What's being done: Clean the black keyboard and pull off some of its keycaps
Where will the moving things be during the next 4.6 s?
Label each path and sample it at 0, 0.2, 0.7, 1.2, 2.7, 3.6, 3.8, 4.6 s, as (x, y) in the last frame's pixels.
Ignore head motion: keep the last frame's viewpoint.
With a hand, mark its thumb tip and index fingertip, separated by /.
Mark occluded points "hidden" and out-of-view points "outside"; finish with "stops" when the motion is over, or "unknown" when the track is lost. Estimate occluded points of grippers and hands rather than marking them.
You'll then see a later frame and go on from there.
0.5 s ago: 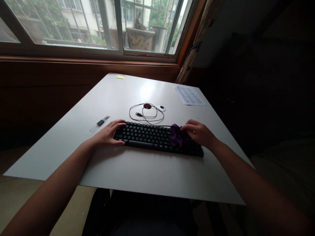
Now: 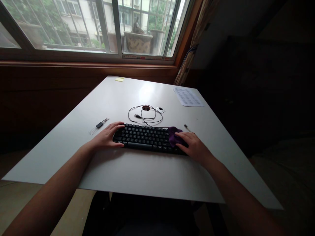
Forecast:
purple cloth: (174, 136) (177, 136) (184, 135) (150, 134) (174, 122) (174, 122) (174, 122) (183, 119)
left hand: (123, 145)/(126, 127) (122, 145)/(125, 126) (122, 145)/(126, 126) (122, 145)/(126, 126) (121, 146)/(125, 127) (115, 132)/(119, 125) (115, 131)/(119, 125) (113, 130)/(117, 125)
right hand: (179, 143)/(175, 134) (184, 142)/(178, 138) (189, 139)/(185, 132) (145, 147)/(140, 145) (185, 123)/(182, 119) (199, 138)/(197, 138) (200, 133)/(197, 133) (184, 119)/(184, 116)

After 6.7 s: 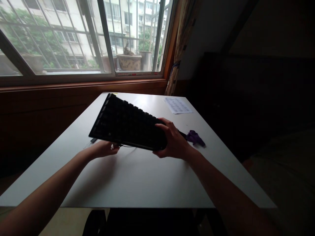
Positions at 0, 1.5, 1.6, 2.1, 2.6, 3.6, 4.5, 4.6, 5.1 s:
black keyboard: (138, 127) (137, 129) (137, 129) (138, 129) (133, 128) (136, 142) (140, 146) (140, 146) (140, 152)
black keyboard USB cable: hidden (129, 162) (129, 162) (129, 160) (174, 157) (204, 163) stops
right hand: (156, 151)/(156, 125) (140, 144)/(140, 124) (139, 144)/(138, 128) (132, 179)/(128, 165) (180, 171)/(177, 171) (187, 150)/(185, 143) (180, 139)/(178, 139) (179, 140)/(178, 138) (177, 145)/(177, 140)

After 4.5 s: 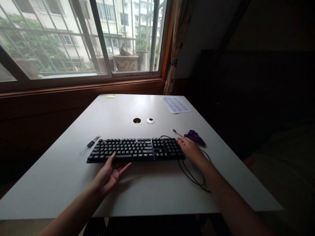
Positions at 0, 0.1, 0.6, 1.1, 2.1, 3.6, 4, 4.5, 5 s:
wire keycap puller: (91, 144) (91, 144) (91, 144) (91, 144) (91, 144) (86, 140) (87, 140) (90, 140) (128, 153)
left hand: (116, 154)/(120, 153) (117, 155)/(122, 154) (113, 171)/(116, 174) (97, 149)/(98, 143) (96, 148)/(97, 142) (85, 142)/(85, 142) (87, 142)/(86, 141) (88, 142)/(90, 142) (127, 154)/(129, 154)
right hand: (178, 140)/(176, 140) (177, 141)/(175, 139) (175, 147)/(175, 141) (176, 149)/(176, 142) (178, 151)/(175, 144) (179, 150)/(176, 145) (178, 149)/(176, 144) (183, 147)/(179, 147) (150, 154)/(147, 145)

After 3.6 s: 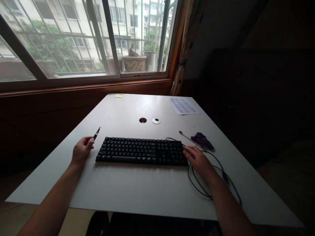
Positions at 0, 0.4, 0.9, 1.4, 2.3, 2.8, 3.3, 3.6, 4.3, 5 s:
wire keycap puller: (95, 136) (96, 136) (99, 137) (134, 150) (170, 142) (169, 145) (170, 148) (171, 148) (173, 147) (144, 143)
left hand: (94, 139)/(94, 139) (95, 138)/(94, 138) (96, 139)/(98, 139) (133, 152)/(134, 153) (104, 132)/(106, 132) (106, 139)/(108, 139) (108, 141)/(110, 140) stops
right hand: (185, 152)/(182, 147) (184, 151)/(182, 146) (190, 149)/(185, 149) (156, 154)/(153, 145) (177, 136)/(174, 139) (169, 143)/(168, 144) (173, 143)/(171, 147) (174, 143)/(173, 147) (176, 141)/(175, 146) (151, 141)/(151, 142)

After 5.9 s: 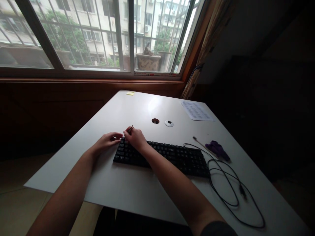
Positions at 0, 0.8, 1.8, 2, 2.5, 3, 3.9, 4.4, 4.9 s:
wire keycap puller: (130, 132) (132, 131) (144, 136) (145, 135) (146, 135) (146, 135) (145, 136) (145, 136) (149, 135)
black keycap: hidden (125, 137) (130, 141) (130, 141) (132, 140) (132, 138) (132, 137) (132, 136) (126, 129)
left hand: (121, 141)/(122, 137) (122, 141)/(123, 138) (129, 143)/(132, 142) (130, 143)/(131, 142) (129, 141)/(130, 140) (130, 141)/(131, 137) (131, 140)/(133, 136) (131, 141)/(134, 136) (125, 132)/(126, 129)
right hand: (124, 132)/(125, 133) (127, 131)/(128, 133) (137, 134)/(137, 138) (138, 133)/(138, 137) (137, 133)/(137, 137) (139, 131)/(138, 135) (139, 132)/(137, 135) (139, 132)/(137, 133) (144, 131)/(141, 134)

